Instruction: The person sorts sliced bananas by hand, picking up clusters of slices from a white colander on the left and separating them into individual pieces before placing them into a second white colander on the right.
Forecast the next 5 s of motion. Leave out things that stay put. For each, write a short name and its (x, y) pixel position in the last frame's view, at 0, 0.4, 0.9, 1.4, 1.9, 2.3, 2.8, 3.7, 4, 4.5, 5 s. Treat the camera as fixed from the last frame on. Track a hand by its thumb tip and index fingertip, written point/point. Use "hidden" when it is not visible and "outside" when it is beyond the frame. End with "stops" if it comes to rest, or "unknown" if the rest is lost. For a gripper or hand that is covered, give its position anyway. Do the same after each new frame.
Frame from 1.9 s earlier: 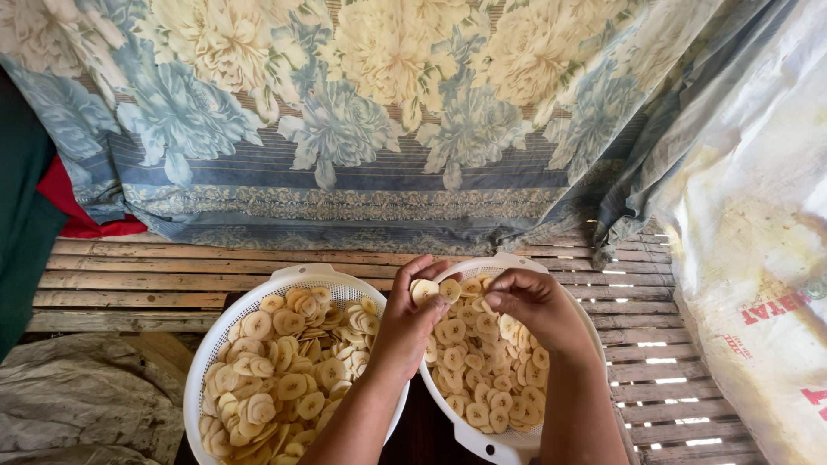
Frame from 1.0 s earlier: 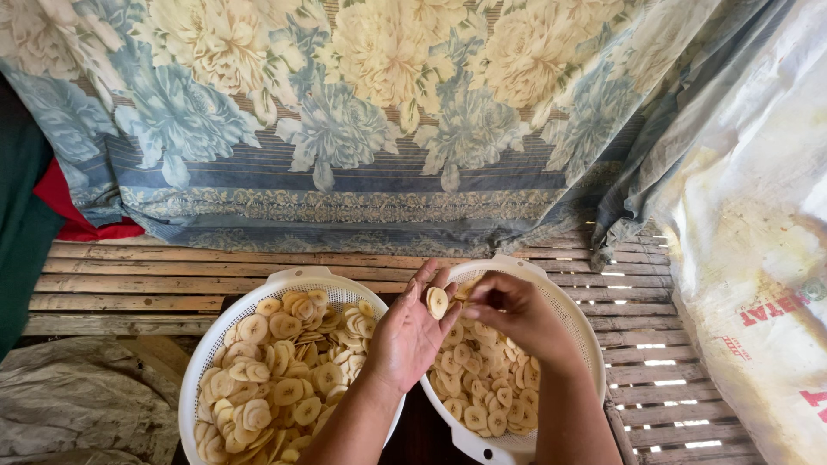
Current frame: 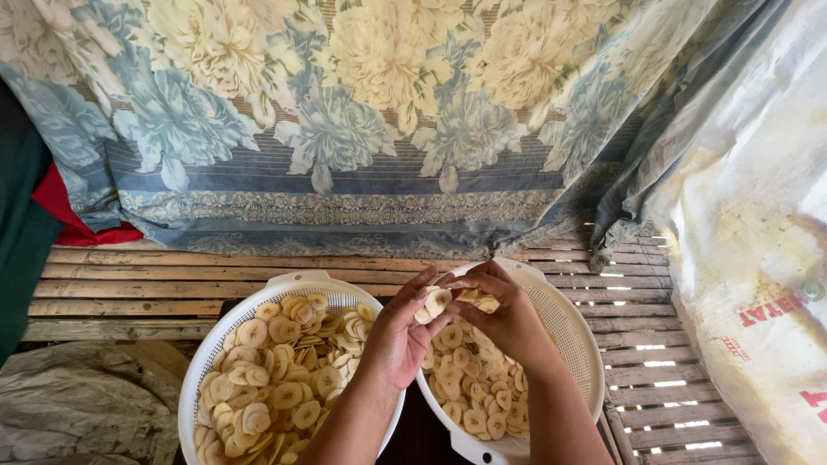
cluster of banana slices: (434, 304) (433, 309) (441, 306) (441, 314) (448, 311) (451, 311) (455, 311) (459, 307) (469, 317) hidden hidden
left hand: (423, 296)/(434, 271) (422, 301)/(431, 276) (430, 299)/(430, 278) (432, 318)/(439, 273) (444, 323)/(434, 280) (441, 317)/(433, 279) (449, 323)/(436, 280) (456, 320)/(438, 280) (457, 318)/(442, 279) (364, 320)/(338, 297) (377, 339)/(350, 313)
right hand: (452, 309)/(450, 285) (445, 311)/(454, 300) (459, 306)/(463, 294) (482, 297)/(475, 304) (457, 326)/(446, 304) (466, 307)/(458, 298) (466, 310)/(458, 301) (467, 318)/(470, 304) (472, 315)/(466, 307) (493, 292)/(487, 308) (477, 299)/(474, 305)

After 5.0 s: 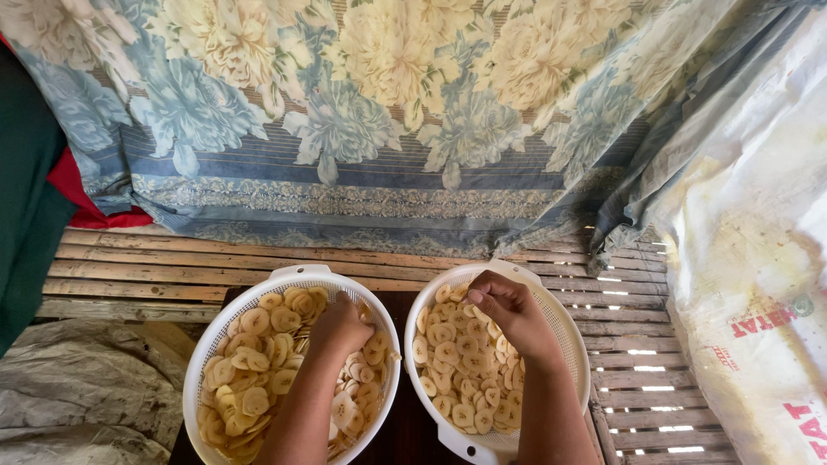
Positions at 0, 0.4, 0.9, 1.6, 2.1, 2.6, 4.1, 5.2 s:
cluster of banana slices: hidden (363, 321) (369, 283) (423, 282) (428, 287) (438, 298) (445, 297) (437, 293)
left hand: (371, 331)/(346, 304) (363, 340)/(359, 307) (366, 276)/(369, 246) (422, 277)/(419, 251) (427, 280)/(430, 259) (419, 269)/(446, 268) (438, 295)/(436, 261) (437, 302)/(435, 254)
right hand: (471, 296)/(468, 303) (467, 304)/(463, 304) (450, 307)/(444, 298) (472, 290)/(467, 286) (473, 282)/(468, 280) (439, 305)/(443, 275) (483, 281)/(481, 274) (488, 286)/(478, 289)

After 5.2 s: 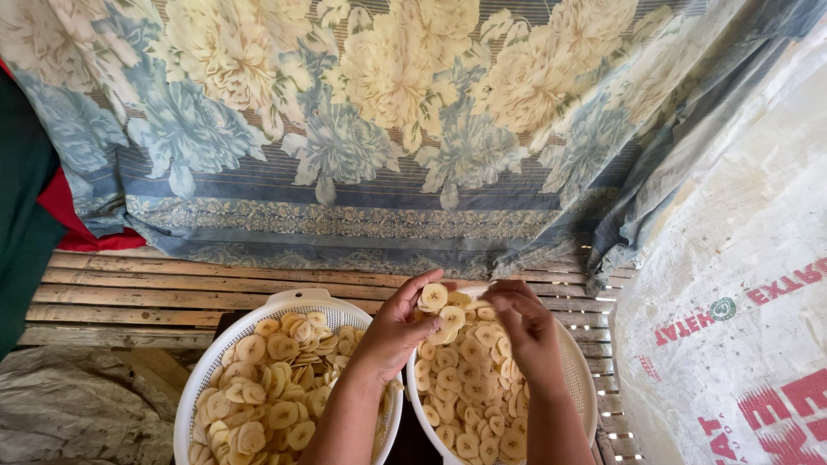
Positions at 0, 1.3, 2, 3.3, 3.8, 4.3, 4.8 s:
cluster of banana slices: (442, 311) (440, 310) (447, 323) (443, 328) (447, 334) (441, 311) (457, 321)
left hand: (442, 321)/(440, 271) (442, 311)/(441, 273) (441, 311)/(452, 288) (436, 292)/(451, 302) (445, 308)/(452, 297) (434, 317)/(428, 270) (449, 329)/(448, 273)
right hand: (492, 304)/(483, 306) (497, 299)/(491, 292) (460, 323)/(458, 298) (480, 306)/(475, 297) (466, 310)/(464, 305) (494, 300)/(496, 298) (464, 311)/(466, 300)

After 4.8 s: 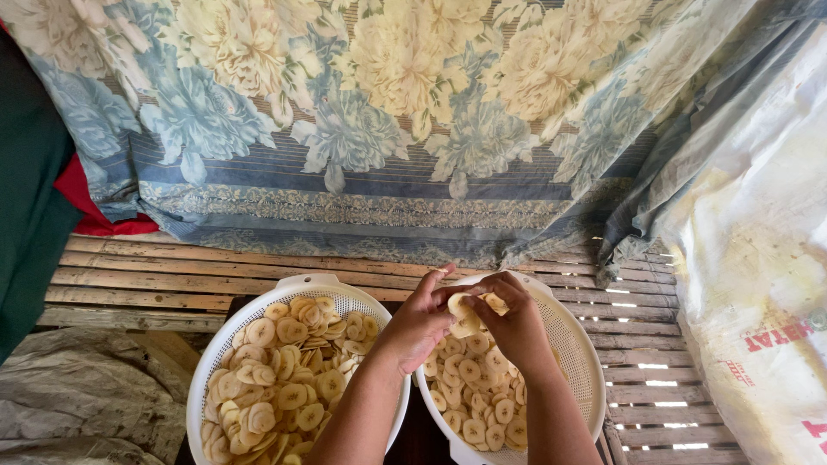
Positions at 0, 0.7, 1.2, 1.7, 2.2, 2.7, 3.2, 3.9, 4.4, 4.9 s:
cluster of banana slices: (463, 313) (454, 308) (455, 311) (463, 315) (453, 299) (450, 297) (452, 296) (457, 300) (454, 296) (464, 305)
left hand: (454, 320)/(453, 265) (445, 314)/(443, 261) (448, 314)/(446, 263) (457, 314)/(447, 263) (445, 294)/(444, 263) (428, 286)/(434, 262) (434, 291)/(437, 259) (438, 293)/(446, 263) (435, 284)/(438, 260) (451, 294)/(450, 267)
right hand: (469, 302)/(471, 291) (496, 291)/(495, 278) (489, 287)/(488, 290) (471, 305)/(474, 292) (505, 281)/(501, 290) (438, 324)/(450, 297) (445, 316)/(455, 298) (446, 310)/(462, 287) (477, 300)/(474, 286) (472, 293)/(475, 287)

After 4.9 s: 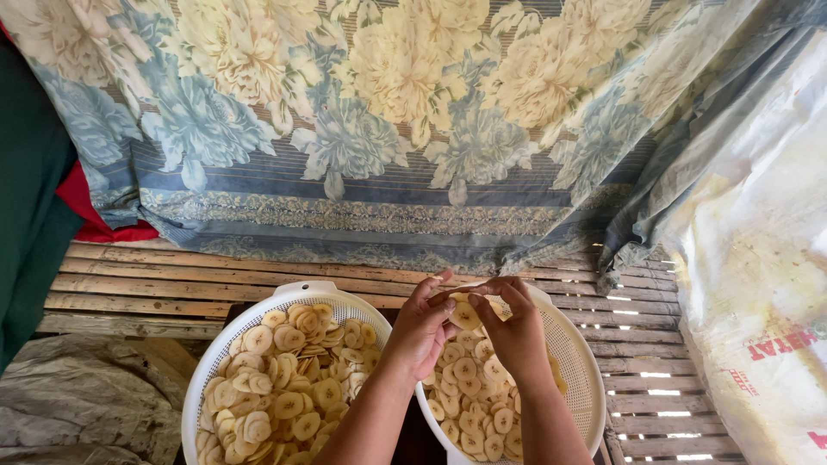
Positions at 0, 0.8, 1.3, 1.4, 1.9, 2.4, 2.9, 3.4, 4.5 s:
cluster of banana slices: (465, 310) (453, 297) (456, 295) (460, 292) (466, 296) (470, 296) (475, 295) (459, 294) (469, 312)
left hand: (452, 299)/(452, 272) (433, 288)/(437, 272) (446, 298)/(438, 266) (451, 298)/(442, 264) (456, 300)/(448, 264) (459, 299)/(447, 267) (460, 296)/(462, 280) (458, 296)/(455, 299) (464, 308)/(471, 304)
right hand: (473, 298)/(476, 292) (461, 316)/(455, 299) (473, 312)/(474, 292) (464, 314)/(466, 292) (485, 294)/(485, 288) (479, 299)/(478, 293) (495, 294)/(496, 296) (510, 298)/(516, 295) (508, 294)/(500, 297)

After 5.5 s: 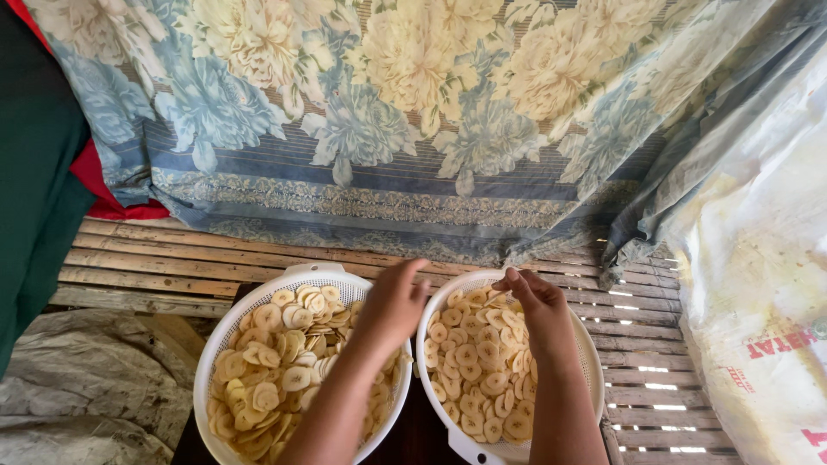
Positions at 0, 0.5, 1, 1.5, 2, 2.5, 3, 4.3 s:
cluster of banana slices: hidden hidden hidden (287, 317) (354, 269) (446, 302) (439, 290) (464, 302)
left hand: (426, 282)/(422, 261) (322, 340)/(307, 320) (311, 326)/(302, 321) (287, 332)/(291, 319) (340, 260)/(353, 255) (449, 305)/(456, 274) (422, 292)/(432, 253) (445, 294)/(452, 260)
right hand: (512, 275)/(500, 288) (503, 273)/(494, 280) (492, 278)/(482, 283) (494, 278)/(483, 284) (476, 290)/(470, 287) (462, 305)/(459, 289) (458, 319)/(458, 293) (525, 278)/(506, 287)

